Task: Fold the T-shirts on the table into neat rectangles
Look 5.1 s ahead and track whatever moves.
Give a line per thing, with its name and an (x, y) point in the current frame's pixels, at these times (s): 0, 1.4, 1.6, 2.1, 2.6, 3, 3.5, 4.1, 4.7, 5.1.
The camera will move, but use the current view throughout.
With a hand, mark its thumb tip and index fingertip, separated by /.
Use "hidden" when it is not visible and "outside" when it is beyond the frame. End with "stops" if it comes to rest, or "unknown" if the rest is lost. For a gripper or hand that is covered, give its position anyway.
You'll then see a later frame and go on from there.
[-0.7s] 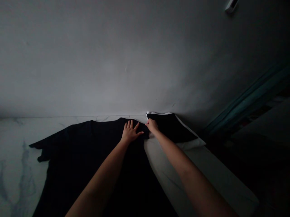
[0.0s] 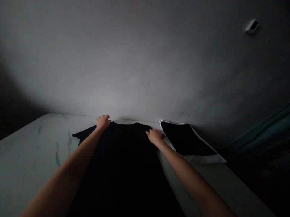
dark navy T-shirt: (125, 163) (123, 166) (122, 164) (119, 165) (123, 162) (124, 166) (124, 168) (123, 177) (124, 162) (124, 162)
left hand: (110, 120)/(111, 118) (116, 130)/(113, 124) (113, 129)/(110, 123) (119, 135)/(116, 127) (112, 165)/(111, 150) outside outside (107, 153)/(110, 149) (108, 123)/(107, 124) (107, 122)/(109, 122)
right hand: (147, 132)/(149, 133) (137, 130)/(137, 126) (140, 129)/(141, 125) (129, 137)/(133, 132) (132, 159)/(138, 148) outside/(164, 195) (182, 214)/(179, 205) (141, 156)/(139, 149) (143, 128)/(142, 127) (145, 125)/(143, 125)

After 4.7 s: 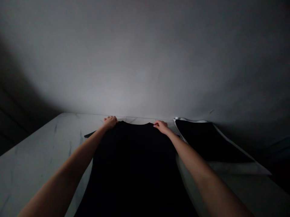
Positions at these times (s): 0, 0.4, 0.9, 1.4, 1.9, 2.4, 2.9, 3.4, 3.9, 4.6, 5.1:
dark navy T-shirt: (135, 162) (135, 162) (136, 164) (131, 169) (129, 168) (132, 172) (132, 175) (147, 179) (147, 181) (142, 171) (142, 172)
left hand: (117, 121)/(116, 122) (116, 120)/(118, 120) (121, 129)/(120, 123) (96, 134)/(94, 131) (90, 134)/(89, 134) (88, 156)/(82, 158) (91, 195)/(90, 192) (107, 207)/(114, 192) (121, 207)/(126, 193) (122, 121)/(123, 119) (124, 122)/(125, 121)
right hand: (154, 126)/(153, 125) (156, 123)/(154, 123) (150, 129)/(153, 124) (124, 123)/(123, 122) (108, 130)/(111, 124) (101, 131)/(96, 127) (98, 133)/(94, 131) (129, 125)/(129, 123) unknown

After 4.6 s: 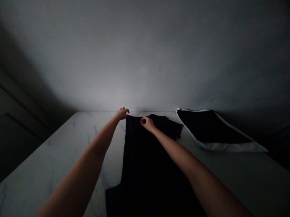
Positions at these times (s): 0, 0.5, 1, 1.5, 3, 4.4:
dark navy T-shirt: (150, 156) (149, 156) (150, 156) (150, 156) (155, 166) (148, 148)
left hand: (128, 115)/(129, 113) (130, 116)/(131, 116) (131, 119)/(133, 120) (134, 125)/(136, 120) outside (167, 121)/(166, 123)
right hand: (143, 124)/(140, 123) (145, 124)/(141, 124) (142, 125)/(138, 126) (138, 127)/(141, 130) outside (174, 123)/(177, 121)

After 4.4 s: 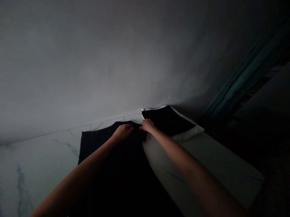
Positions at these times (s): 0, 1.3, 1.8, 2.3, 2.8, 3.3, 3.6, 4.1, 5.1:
dark navy T-shirt: (116, 166) (113, 183) (112, 181) (114, 180) (111, 187) (111, 189) (111, 189) (111, 188) (108, 215)
left hand: (132, 127)/(131, 129) (107, 135)/(112, 133) (115, 125)/(115, 124) (121, 122)/(121, 121) (125, 156)/(130, 152) (118, 143)/(123, 141) (115, 148)/(120, 149) (110, 185)/(115, 178) unknown
right hand: (140, 127)/(143, 124) (139, 174)/(133, 171) (137, 176)/(135, 171) (138, 176)/(136, 173) (139, 179)/(137, 174) (158, 211)/(150, 205) outside (139, 213)/(129, 188) outside

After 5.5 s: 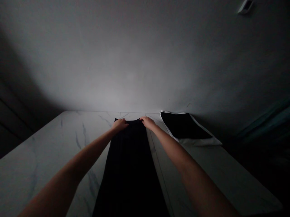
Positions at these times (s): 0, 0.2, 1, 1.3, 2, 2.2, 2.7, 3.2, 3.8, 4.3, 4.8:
dark navy T-shirt: (130, 158) (130, 155) (130, 155) (130, 155) (130, 155) (130, 155) (130, 152) (129, 153) (130, 160) (130, 167) (131, 162)
left hand: (128, 124)/(126, 125) (131, 129)/(129, 127) (127, 130)/(126, 126) (127, 130)/(127, 126) (127, 129)/(127, 126) (127, 129)/(127, 126) (134, 128)/(133, 123) (140, 136)/(136, 126) (130, 146)/(133, 137) outside/(117, 215) outside
right hand: (143, 121)/(139, 121) (140, 122)/(136, 122) (133, 136)/(133, 133) (133, 139)/(133, 135) (134, 138)/(133, 138) (134, 136)/(133, 137) (139, 127)/(137, 124) (138, 124)/(140, 119) (138, 165)/(135, 151) outside/(142, 194) outside/(149, 210)

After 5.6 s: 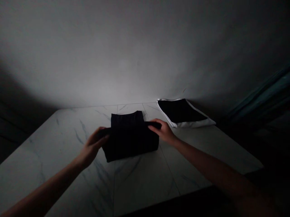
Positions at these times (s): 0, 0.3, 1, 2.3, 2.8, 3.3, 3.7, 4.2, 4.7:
dark navy T-shirt: (130, 137) (129, 128) (129, 129) (126, 140) (124, 142) (132, 140) (179, 117) (175, 111) (176, 111)
right hand: (148, 126)/(147, 124) (137, 110)/(137, 109) (135, 113)/(137, 108) (156, 150)/(155, 147) (133, 125)/(135, 124) (141, 126)/(142, 121) (188, 102)/(185, 100) (180, 105)/(180, 106) (184, 105)/(184, 103)

